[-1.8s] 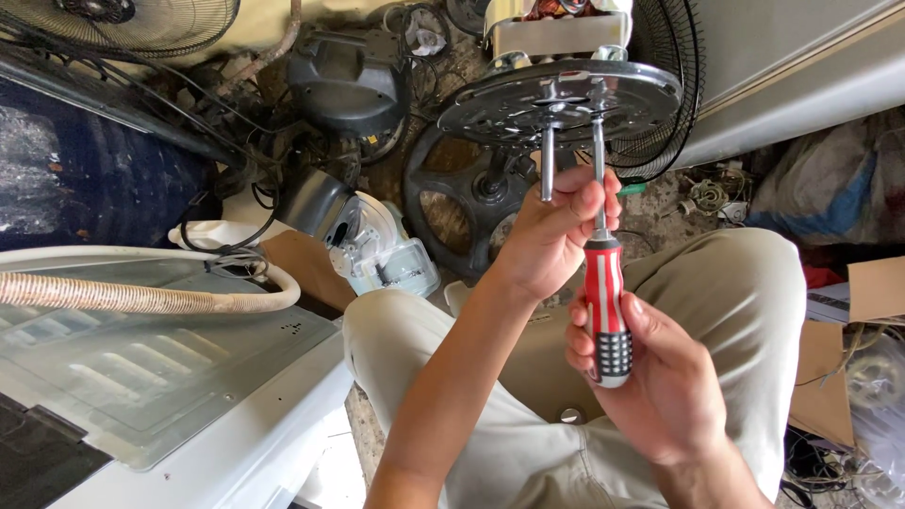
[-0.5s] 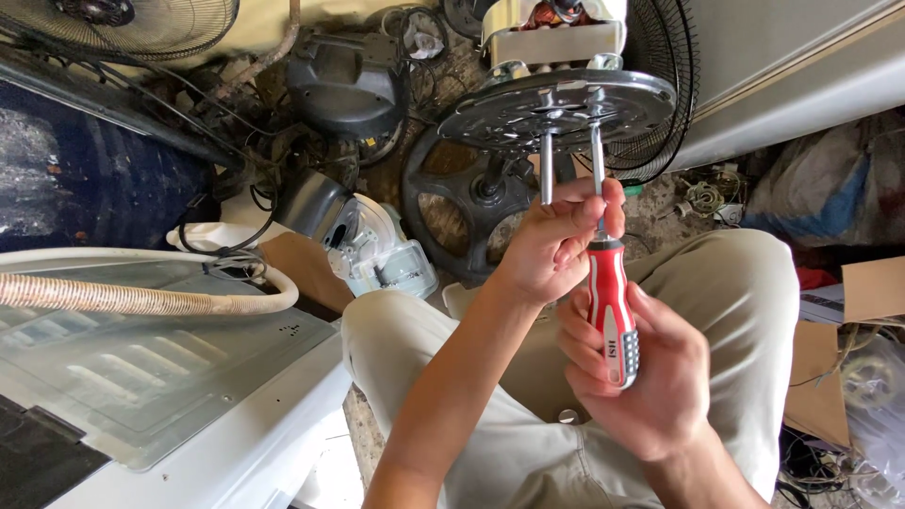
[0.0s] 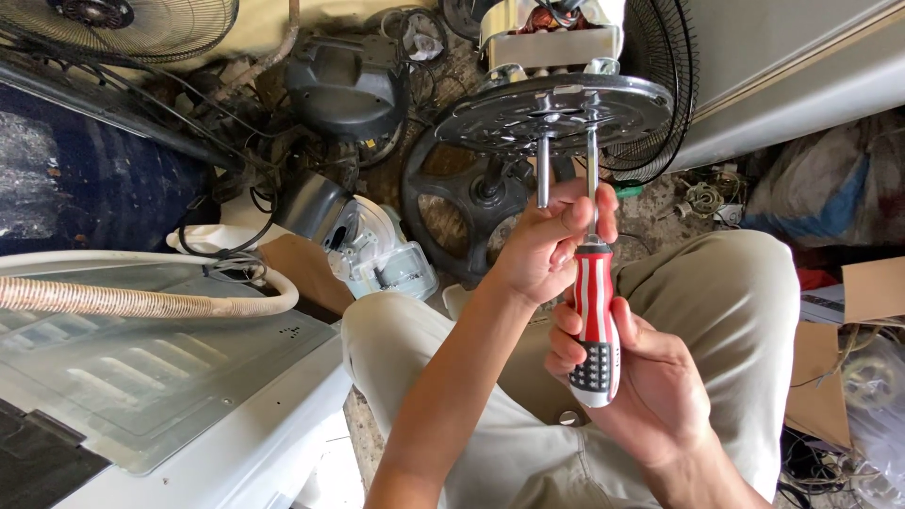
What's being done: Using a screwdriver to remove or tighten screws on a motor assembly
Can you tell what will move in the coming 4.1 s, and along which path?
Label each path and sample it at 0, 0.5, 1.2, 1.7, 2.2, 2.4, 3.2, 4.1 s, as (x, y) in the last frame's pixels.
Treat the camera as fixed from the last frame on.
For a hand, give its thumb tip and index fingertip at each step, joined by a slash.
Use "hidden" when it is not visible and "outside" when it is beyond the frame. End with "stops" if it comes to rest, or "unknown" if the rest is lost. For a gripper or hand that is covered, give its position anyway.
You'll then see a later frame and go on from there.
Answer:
screwdriver with stars-and-stripes handle: (593, 279) (603, 280) (598, 279) (614, 288) (568, 315) (538, 326) (557, 300) (568, 294)
small metal screw: hidden hidden hidden hidden hidden hidden (477, 234) (491, 216)
left hand: (585, 202)/(610, 210) (594, 211)/(611, 215) (573, 176)/(619, 211) (543, 170)/(571, 183) (540, 170)/(570, 160) (542, 164)/(576, 164) (455, 166)/(494, 173) (484, 201)/(506, 211)
right hand: (618, 307)/(576, 303) (627, 302)/(577, 297) (612, 297)/(568, 306) (637, 306)/(583, 318) (564, 347)/(546, 347) (537, 348)/(523, 352) (570, 340)/(564, 288) (584, 337)/(582, 280)

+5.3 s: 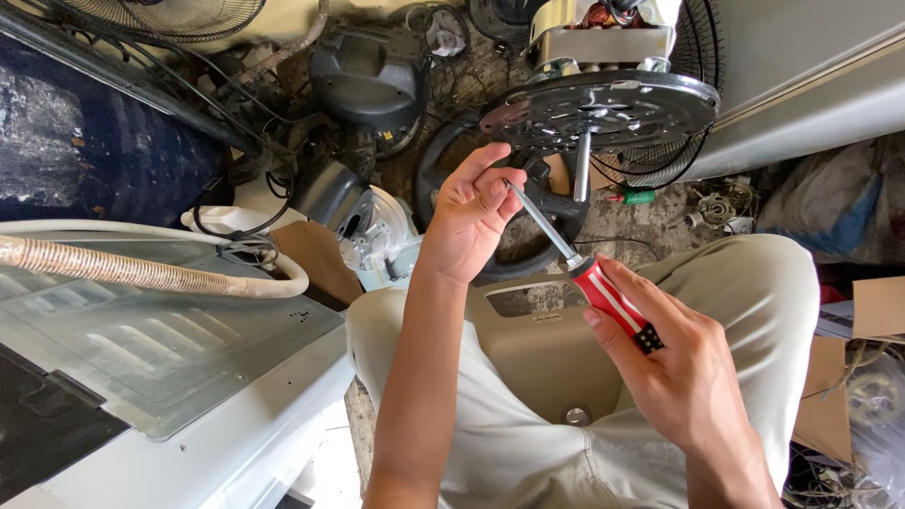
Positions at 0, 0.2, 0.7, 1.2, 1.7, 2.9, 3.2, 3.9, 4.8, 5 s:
screwdriver with stars-and-stripes handle: (587, 276) (584, 275) (577, 271) (564, 274) (557, 257) (546, 251) (548, 247) (528, 254) stops
small metal screw: (506, 182) (505, 181) (509, 173) (529, 156) (542, 133) (539, 117) stops
left hand: (500, 185)/(504, 150) (500, 185)/(501, 151) (504, 180)/(505, 153) (499, 165)/(529, 150) (533, 193)/(562, 169) (542, 218)/(573, 221) (553, 219)/(564, 218) (527, 186)/(551, 178) (528, 176)/(564, 168) (528, 174)/(568, 167)
right hand: (596, 322)/(604, 263) (593, 320)/(602, 265) (578, 312)/(587, 263) (571, 304)/(552, 280) (555, 287)/(543, 258) (558, 278)/(528, 264) (528, 294)/(533, 273) (533, 292)/(495, 279) (500, 303)/(534, 271) (500, 299)/(538, 272)

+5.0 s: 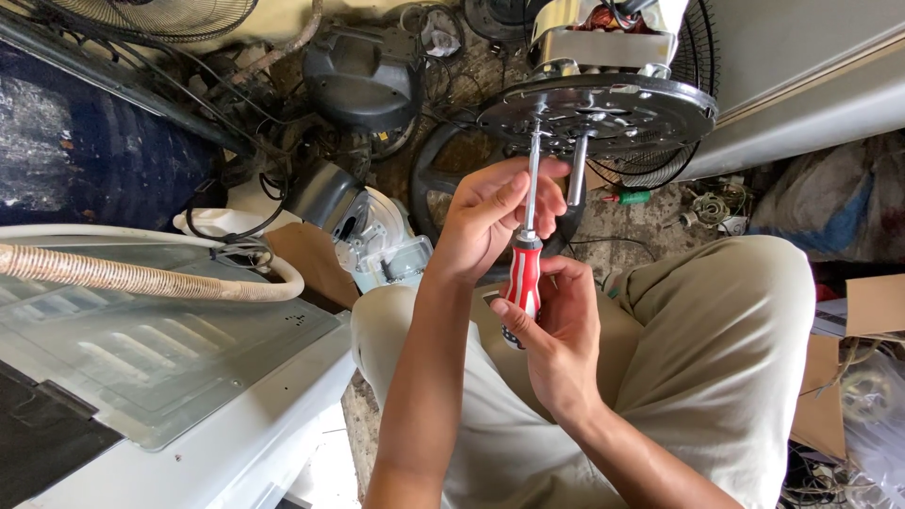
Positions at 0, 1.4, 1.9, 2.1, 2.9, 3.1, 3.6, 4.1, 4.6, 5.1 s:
screwdriver with stars-and-stripes handle: (526, 254) (530, 257) (529, 257) (532, 257) (535, 265) (534, 265) (544, 268) (555, 273) (540, 268) (540, 265)
left hand: (525, 179)/(565, 171) (523, 138)/(555, 137) (518, 134)/(555, 134) (473, 146)/(474, 143) (525, 135)/(520, 123) (519, 137)/(464, 114) (529, 141)/(494, 114) stops
right hand: (497, 304)/(535, 277) (500, 313)/(543, 283) (504, 311)/(540, 282) (511, 310)/(543, 283) (559, 303)/(519, 295) (535, 302)/(515, 302) (535, 303)/(532, 295) (575, 290)/(528, 294) (526, 315)/(523, 294) (549, 291)/(515, 285)

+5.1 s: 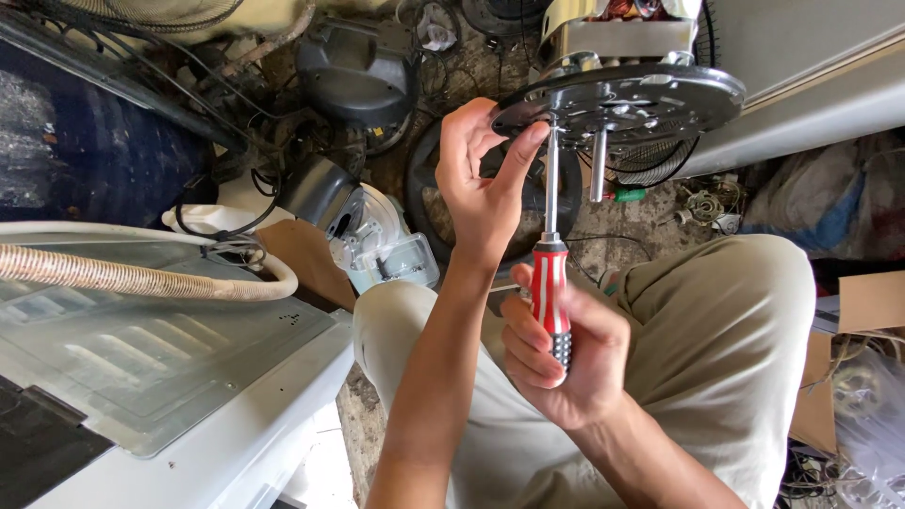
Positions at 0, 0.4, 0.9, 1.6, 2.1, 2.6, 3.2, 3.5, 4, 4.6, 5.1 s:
left hand: (538, 136)/(502, 112) (542, 141)/(500, 112) (536, 139)/(494, 115) (533, 131)/(503, 112) (533, 130)/(512, 105) (531, 129)/(512, 109) (531, 128)/(514, 108) (531, 126)/(514, 101) (535, 128)/(519, 105) (534, 123)/(517, 99) (528, 120)/(510, 91)
right hand: (557, 291)/(522, 285) (586, 281)/(558, 318) (590, 276)/(565, 299) (588, 274)/(542, 286) (551, 278)/(515, 272) (542, 273)/(521, 271) (558, 268)/(519, 273) (547, 285)/(528, 280) (584, 247)/(526, 288) (583, 270)/(527, 279) (568, 258)/(538, 293)

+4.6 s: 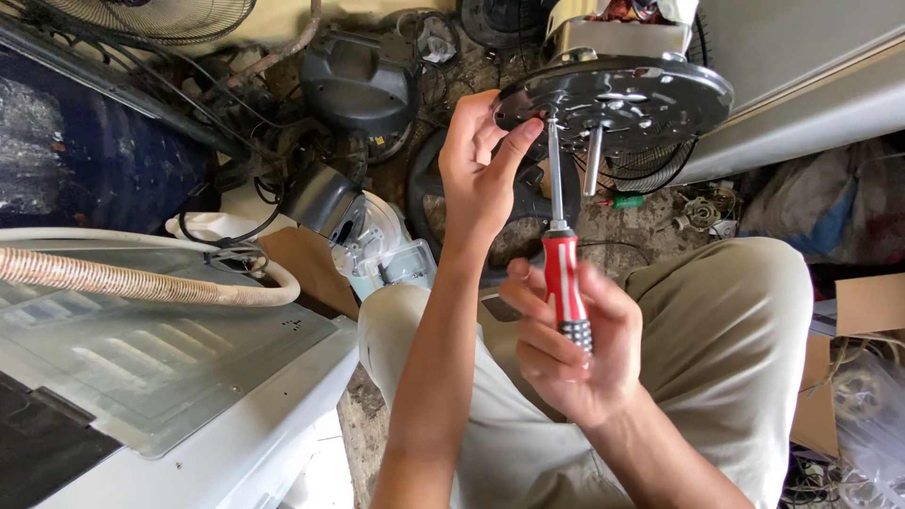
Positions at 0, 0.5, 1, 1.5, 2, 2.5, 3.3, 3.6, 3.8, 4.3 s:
screwdriver with stars-and-stripes handle: (560, 253) (551, 249) (549, 254) (526, 251) (520, 248) (526, 249) (526, 251) (554, 255) (533, 253) (554, 254)
right hand: (584, 268)/(529, 277) (569, 257)/(540, 291) (529, 279)/(541, 296) (541, 261)/(496, 261) (519, 259)/(481, 264) (523, 264)/(491, 268) (517, 265)/(489, 269) (584, 256)/(554, 295) (538, 276)/(511, 283) (567, 252)/(543, 288)

